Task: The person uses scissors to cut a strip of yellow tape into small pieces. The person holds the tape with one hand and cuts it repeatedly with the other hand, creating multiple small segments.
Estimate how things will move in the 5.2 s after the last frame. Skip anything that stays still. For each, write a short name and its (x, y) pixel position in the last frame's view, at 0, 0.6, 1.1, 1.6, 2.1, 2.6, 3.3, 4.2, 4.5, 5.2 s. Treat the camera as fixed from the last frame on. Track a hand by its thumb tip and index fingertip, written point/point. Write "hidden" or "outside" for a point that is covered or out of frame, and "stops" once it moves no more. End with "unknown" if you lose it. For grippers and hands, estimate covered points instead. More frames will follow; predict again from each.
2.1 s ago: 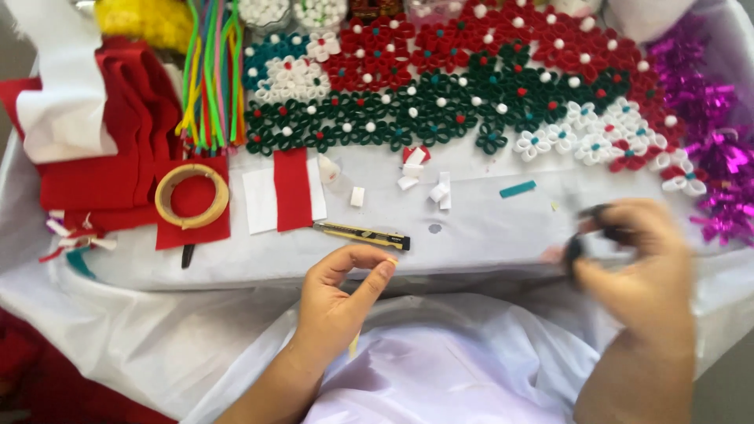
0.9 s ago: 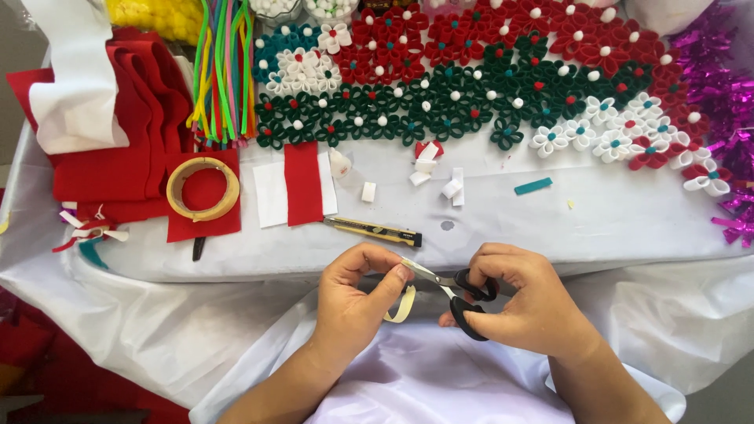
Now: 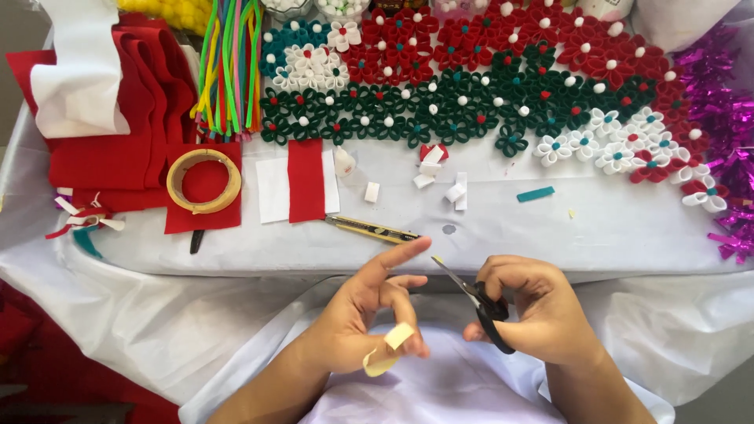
black-handled scissors: (475, 296) (480, 313) (467, 292) (463, 295) (462, 295) (471, 295) (469, 309) (461, 302) stops
yellow tape strip: (386, 350) (372, 358) (398, 319) (405, 333) (408, 331) (386, 351) (370, 360) (409, 341) stops
left hand: (423, 345)/(425, 244) (413, 369)/(439, 276) (406, 279)/(419, 275) (411, 277)/(415, 282) (413, 277)/(415, 282) (410, 292)/(424, 242) (407, 310)/(433, 262) (414, 288)/(411, 240) stops
right hand: (459, 336)/(510, 311) (501, 342)/(498, 340) (458, 334)/(507, 303) (461, 330)/(505, 312) (471, 322)/(510, 313) (457, 330)/(510, 312) (469, 338)/(486, 328) (453, 338)/(505, 315) stops

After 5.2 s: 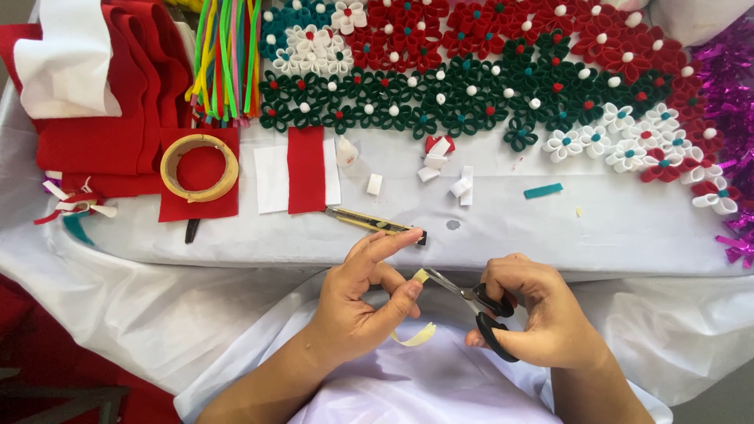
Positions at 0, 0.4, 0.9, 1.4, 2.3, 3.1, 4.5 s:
yellow tape strip: (413, 338) (414, 337) (415, 334) (415, 334) (374, 354) (389, 346) (413, 341)
left hand: (417, 285)/(417, 239) (419, 285)/(419, 238) (419, 284)/(419, 239) (417, 283)/(420, 238) (417, 311)/(441, 252) (417, 293)/(422, 227) (419, 289)/(412, 229)
right hand: (461, 337)/(512, 313) (457, 332)/(509, 314) (456, 333)/(507, 313) (461, 328)/(510, 314) (453, 328)/(504, 308) (488, 340)/(490, 325) (470, 332)/(519, 316)

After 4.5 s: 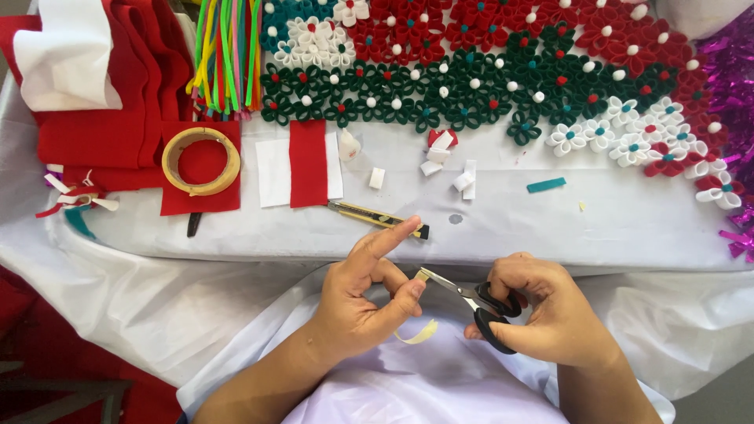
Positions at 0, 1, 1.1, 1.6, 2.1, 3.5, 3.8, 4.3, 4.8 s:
black-handled scissors: (471, 297) (475, 302) (474, 302) (472, 306) (467, 305) (484, 310) (481, 307) (470, 316) (469, 313)
yellow tape strip: (416, 336) (373, 364) (371, 364) (408, 344) (415, 344) (380, 377) (380, 372) (420, 353) (423, 350)
left hand: (422, 284)/(415, 224) (421, 322)/(449, 254) (420, 320)/(448, 255) (413, 289)/(406, 220) (420, 289)/(412, 227) (431, 332)/(455, 261) (428, 321)/(450, 255) (419, 298)/(413, 241) (421, 300)/(420, 247)
right hand: (472, 327)/(522, 311) (484, 333)/(497, 321) (492, 328)/(491, 328) (463, 349)/(512, 316) (458, 340)/(515, 317) (478, 341)/(510, 324) (510, 335)/(501, 337) (467, 357)/(516, 324) (463, 354)/(519, 325)

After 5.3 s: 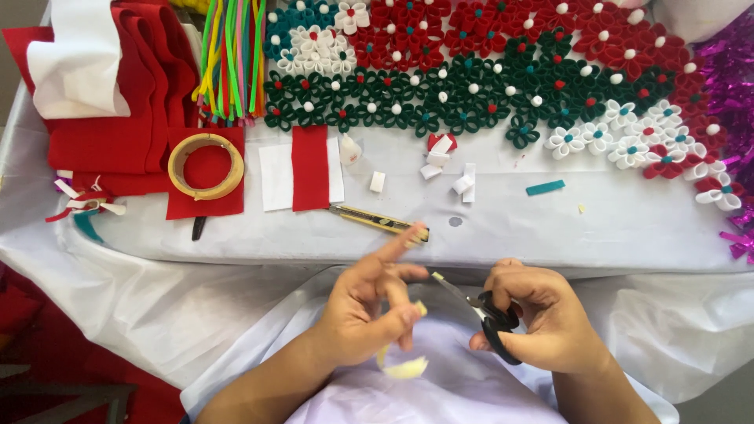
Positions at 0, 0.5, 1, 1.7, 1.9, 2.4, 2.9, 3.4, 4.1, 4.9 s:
yellow tape strip: (398, 366) (383, 386) (384, 380) (420, 346) (422, 346) (423, 345) (392, 386) (383, 390) (414, 344) (430, 332)
left hand: (422, 311)/(420, 231) (431, 341)/(454, 262) (432, 335)/(458, 267) (424, 297)/(405, 233) (426, 296)/(408, 236) (425, 296)/(411, 237) (432, 337)/(441, 247) (432, 349)/(458, 268) (418, 293)/(397, 229) (419, 296)/(407, 247)
right hand: (464, 344)/(522, 317) (460, 346)/(520, 318) (504, 345)/(504, 335) (465, 352)/(516, 321) (464, 351)/(518, 320) (464, 348)/(521, 320) (468, 348)/(522, 319) (468, 348)/(517, 321) (467, 350)/(517, 317) (458, 348)/(515, 319)

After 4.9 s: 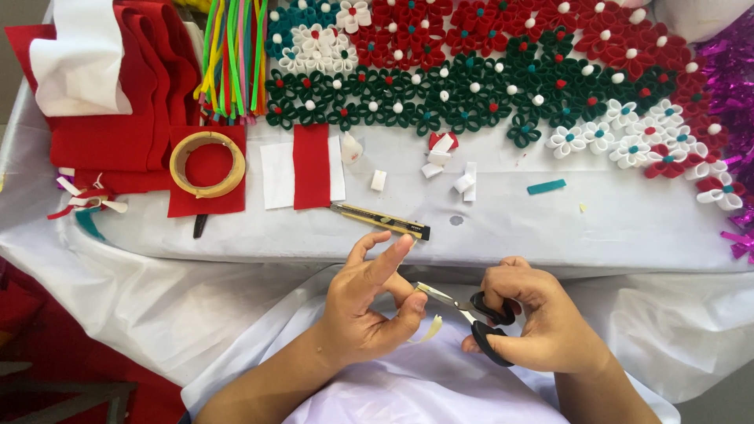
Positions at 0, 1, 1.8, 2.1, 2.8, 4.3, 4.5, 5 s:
yellow tape strip: (430, 330) (431, 325) (409, 357) (381, 391) (370, 388) (422, 350) (384, 394) (374, 399)
left hand: (420, 294)/(408, 245) (418, 295)/(413, 247) (418, 308)/(402, 222) (426, 352)/(449, 254) (420, 354)/(460, 279) (417, 309)/(399, 227) (422, 344)/(430, 237) (419, 359)/(450, 258)
right hand: (459, 347)/(515, 318) (459, 347)/(516, 318) (464, 340)/(523, 314) (456, 340)/(516, 318) (499, 352)/(504, 337) (459, 350)/(515, 323) stops

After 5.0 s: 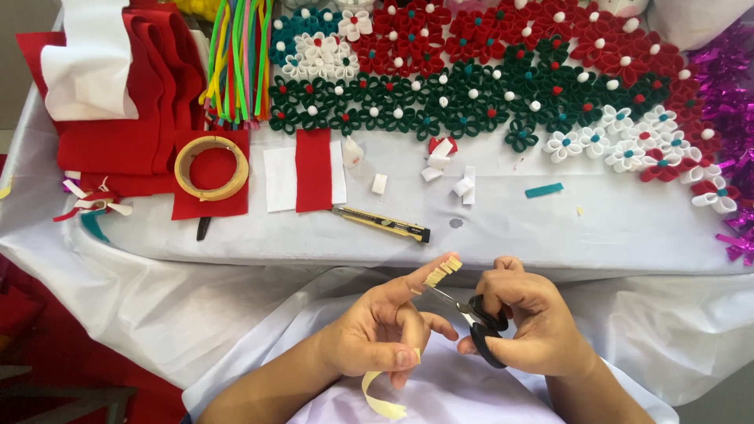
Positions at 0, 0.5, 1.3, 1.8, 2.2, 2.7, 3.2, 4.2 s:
black-handled scissors: (465, 311) (486, 332) (463, 320) (465, 318) (466, 309) (466, 311) (472, 326) (502, 302)
yellow tape strip: (373, 398) (371, 386) (426, 349) (425, 349) (371, 401) (364, 400) (353, 398) (395, 308)
left hand: (418, 359)/(448, 260) (411, 333)/(428, 243) (424, 310)/(408, 245) (423, 308)/(403, 228) (420, 361)/(447, 251) (412, 364)/(451, 260) (403, 367)/(456, 272) (411, 314)/(377, 208)
right hand: (455, 348)/(512, 323) (490, 362)/(496, 334) (460, 363)/(509, 328) (460, 354)/(516, 326) (461, 336)/(512, 323) (462, 334)/(510, 322) (497, 362)/(503, 338) (485, 309)/(546, 324)

